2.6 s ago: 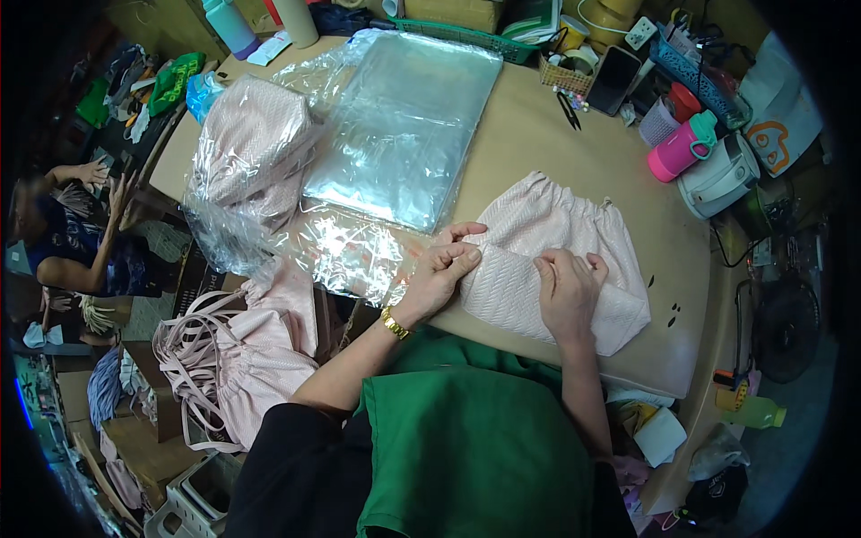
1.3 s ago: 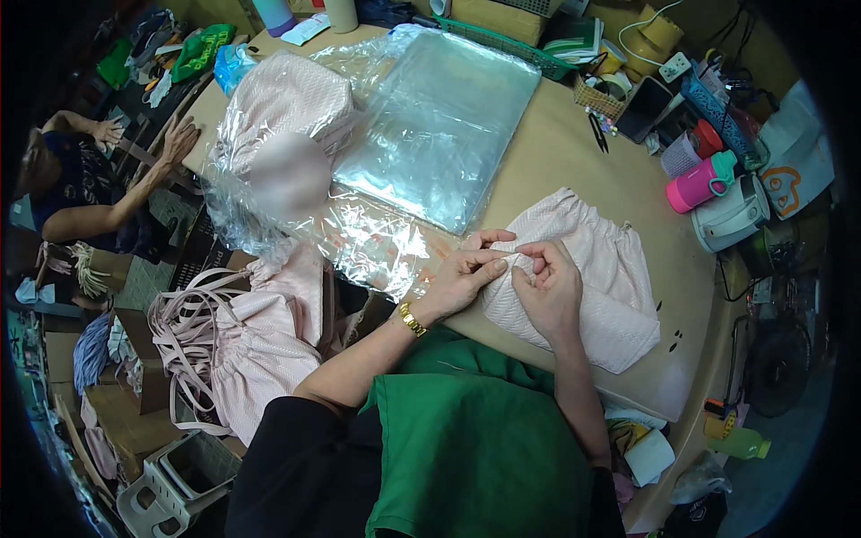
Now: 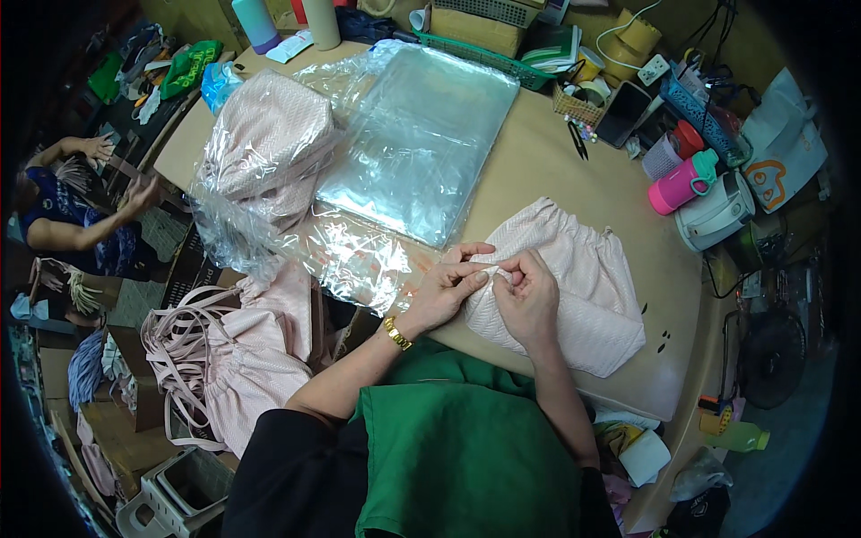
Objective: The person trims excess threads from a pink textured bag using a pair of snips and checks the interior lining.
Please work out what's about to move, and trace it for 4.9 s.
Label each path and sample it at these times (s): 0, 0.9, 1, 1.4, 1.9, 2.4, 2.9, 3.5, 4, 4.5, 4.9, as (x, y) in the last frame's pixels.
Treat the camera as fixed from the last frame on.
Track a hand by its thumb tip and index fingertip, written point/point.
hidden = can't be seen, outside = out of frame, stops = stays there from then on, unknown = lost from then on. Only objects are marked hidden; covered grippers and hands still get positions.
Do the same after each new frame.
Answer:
pink textured drawstring bag: (560, 286) (558, 287) (560, 287) (560, 288) (561, 288) (559, 286) (560, 287) (554, 278) (550, 280) (539, 272) (543, 275)
left hand: (485, 277)/(500, 271) (484, 279)/(496, 275) (486, 279)/(498, 274) (482, 278)/(492, 275) (483, 279)/(490, 278) (485, 280)/(481, 286) (486, 282)/(493, 272) (489, 264)/(489, 255) (499, 243)/(494, 242) (243, 468)/(221, 437) outside
right hand: (500, 277)/(505, 272) (498, 276)/(505, 272) (499, 275)/(505, 272) (498, 280)/(498, 266) (499, 274)/(498, 267) (500, 275)/(500, 264) (503, 277)/(502, 264) (535, 290)/(541, 275) (620, 300)/(625, 322) (612, 294)/(606, 308) (614, 298)/(609, 302)

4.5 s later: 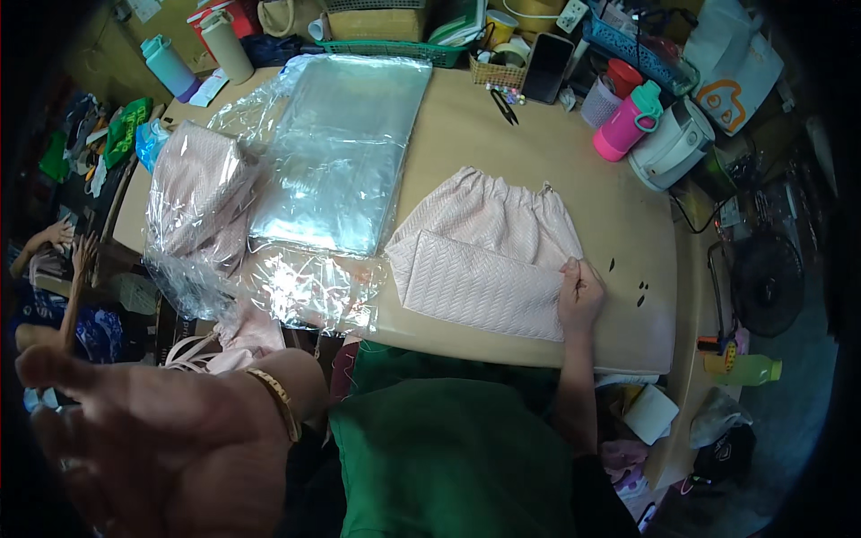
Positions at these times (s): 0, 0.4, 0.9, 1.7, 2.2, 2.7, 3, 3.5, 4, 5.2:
pink textured drawstring bag: (488, 253) (494, 254) (513, 290) (503, 261) (501, 263) (499, 262) stops
left hand: (174, 492)/(145, 468) outside outside (413, 220)/(408, 232) (410, 296)/(382, 242) (402, 296)/(387, 253) (425, 319)/(422, 269) (425, 317)/(412, 267) (450, 322)/(425, 254) (451, 317)/(428, 249)

